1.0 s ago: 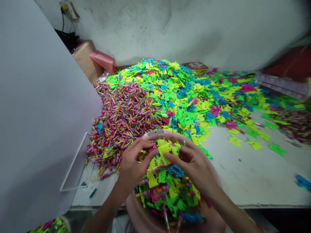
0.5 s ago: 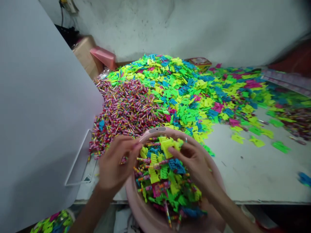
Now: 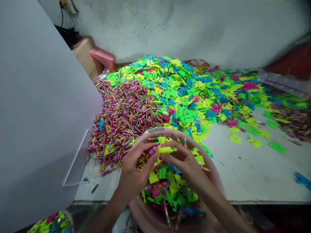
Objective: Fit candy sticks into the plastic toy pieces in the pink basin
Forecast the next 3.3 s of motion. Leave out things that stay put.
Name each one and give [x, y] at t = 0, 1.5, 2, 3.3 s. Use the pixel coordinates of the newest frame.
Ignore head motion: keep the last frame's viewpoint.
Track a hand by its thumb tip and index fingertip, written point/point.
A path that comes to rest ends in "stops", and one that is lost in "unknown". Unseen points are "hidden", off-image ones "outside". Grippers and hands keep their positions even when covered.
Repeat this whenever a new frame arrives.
yellow plastic toy piece: [167, 150] [164, 154] [164, 152] [168, 158]
pink wrapped candy stick: [153, 150] [154, 156] [156, 157] hidden
left hand: [155, 154]/[157, 147] [155, 160]/[158, 156] [156, 159]/[158, 161] [166, 165]/[157, 145]
right hand: [160, 155]/[159, 149] [165, 159]/[162, 159] [162, 154]/[163, 156] [163, 150]/[161, 149]

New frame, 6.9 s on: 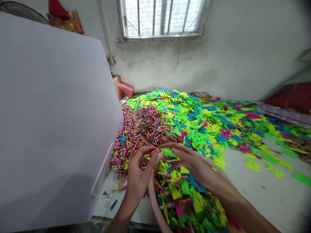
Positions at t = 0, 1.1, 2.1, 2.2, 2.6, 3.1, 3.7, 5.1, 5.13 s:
green plastic toy piece: [168, 153] [174, 162] [173, 167] [173, 168] [173, 170] [176, 178] [173, 180] [179, 189] [179, 188]
pink wrapped candy stick: [153, 153] [160, 162] [154, 160] [156, 160] [147, 162] [135, 164] [151, 174] [157, 184] [157, 183]
left hand: [157, 152]/[156, 149] [165, 164]/[167, 162] [160, 163]/[160, 160] [161, 163]/[162, 160] [161, 168]/[165, 164] [142, 156]/[140, 154] [155, 172]/[157, 172] [164, 184]/[164, 183] [164, 185]/[164, 184]
right hand: [170, 151]/[163, 146] [174, 166]/[167, 164] unknown

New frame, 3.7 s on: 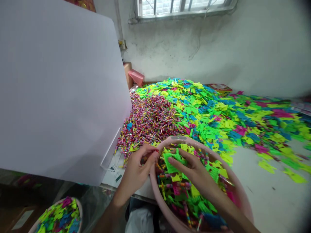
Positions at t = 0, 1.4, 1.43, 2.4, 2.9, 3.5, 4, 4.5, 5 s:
green plastic toy piece: [173, 161] [177, 169] [177, 169] [174, 165] [177, 163] [183, 162] [183, 162] hidden hidden
pink wrapped candy stick: [153, 154] [157, 163] [157, 162] hidden hidden hidden hidden hidden hidden
yellow plastic toy piece: [133, 148] [133, 148] [133, 148] [133, 148] [133, 148] hidden hidden [151, 136] [165, 145]
pink wrapped candy stick: hidden hidden hidden hidden hidden hidden hidden [144, 131] [154, 134]
left hand: [156, 153]/[159, 153] [164, 163]/[164, 163] [164, 164]/[164, 164] [176, 178]/[165, 159] [181, 175]/[171, 165] [133, 150]/[139, 144] [141, 145]/[140, 140] [148, 132]/[149, 131] [152, 134]/[152, 131]
right hand: [168, 157]/[168, 160] [171, 167]/[171, 168] [171, 166]/[171, 168] [171, 160]/[170, 157] [175, 157]/[175, 157] [187, 160]/[187, 154] [187, 160]/[183, 157] [173, 149]/[171, 148] [168, 146]/[167, 147]

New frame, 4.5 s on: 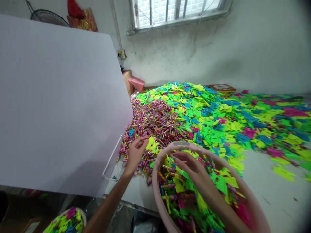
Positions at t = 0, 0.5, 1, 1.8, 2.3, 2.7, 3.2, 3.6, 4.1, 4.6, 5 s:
yellow plastic toy piece: [152, 144] [166, 155] [170, 157] [177, 161] [177, 161] [176, 166] [175, 164] [175, 166] [177, 164] [179, 166] [182, 167]
pink wrapped candy stick: [145, 139] [155, 143] [151, 151] [160, 160] [165, 159] [164, 163] [167, 163] [166, 167] [168, 159] stops
left hand: [149, 140]/[149, 138] [152, 142]/[152, 139] [154, 152]/[155, 144] [165, 161]/[167, 157] [167, 162]/[171, 157] [167, 165]/[172, 160] [169, 166]/[174, 159] [169, 169]/[176, 164] [169, 162]/[174, 156] [169, 159]/[172, 155] [169, 159]/[170, 159]
right hand: [174, 159]/[172, 156] [168, 155]/[168, 156] [169, 158]/[171, 153] [174, 160]/[172, 159] [174, 163]/[171, 159] [179, 169]/[174, 166] [178, 166]/[173, 163] [179, 172]/[173, 166] [179, 163]/[176, 161] [178, 161]/[183, 167] [181, 160]/[185, 168]

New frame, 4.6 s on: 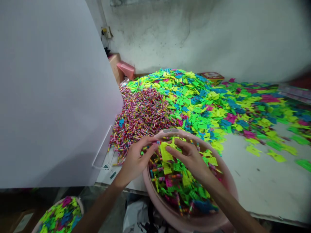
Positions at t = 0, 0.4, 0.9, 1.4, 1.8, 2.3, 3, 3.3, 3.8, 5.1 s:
yellow plastic toy piece: [166, 151] [168, 152] [167, 154] [167, 154] [169, 154] [177, 150] [178, 143] hidden hidden hidden
pink wrapped candy stick: [156, 143] [156, 144] [156, 149] hidden hidden hidden hidden hidden hidden hidden
blue plastic toy piece: [121, 122] [121, 122] [121, 122] [121, 122] [121, 122] [121, 122] [128, 123] [131, 123] [150, 131] [168, 142]
pink wrapped candy stick: hidden hidden hidden hidden hidden hidden hidden hidden [138, 118] [152, 144]
left hand: [157, 145]/[160, 141] [157, 146]/[158, 145] [157, 151]/[159, 148] [169, 162]/[162, 144] [173, 165]/[164, 144] [179, 162]/[169, 151] [135, 125]/[133, 121] [131, 117]/[130, 115] [139, 115]/[141, 115] [158, 143]/[158, 139]
right hand: [165, 147]/[171, 152] [168, 146]/[172, 152] [165, 147]/[167, 150] [164, 149]/[163, 143] [168, 149]/[168, 147] [178, 149]/[176, 146] [192, 150]/[187, 147] [174, 141]/[171, 140] [149, 129]/[153, 132] [165, 144]/[163, 143]

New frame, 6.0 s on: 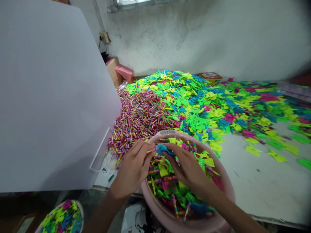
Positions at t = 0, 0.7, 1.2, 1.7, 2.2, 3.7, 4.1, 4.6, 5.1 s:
blue plastic toy piece: [163, 150] [166, 150] [164, 153] [165, 158] [168, 155] [172, 145] stops
green plastic toy piece: hidden hidden hidden hidden hidden [182, 119] [171, 130] [173, 133] [172, 134]
pink wrapped candy stick: hidden hidden hidden hidden hidden [139, 130] [160, 127] [161, 133] [163, 134]
left hand: [154, 153]/[158, 151] [154, 151]/[155, 148] [153, 148]/[156, 144] [153, 157]/[160, 150] [166, 164]/[159, 143] [144, 128]/[144, 130] [161, 128]/[160, 127] [163, 135]/[163, 132] [161, 138]/[167, 132]
right hand: [166, 155]/[159, 152] [165, 149]/[166, 150] [164, 151]/[162, 153] [162, 156]/[164, 159] [165, 149]/[164, 148] [181, 116]/[181, 118] [171, 128]/[172, 127] [170, 132]/[169, 132] [171, 136]/[169, 131]

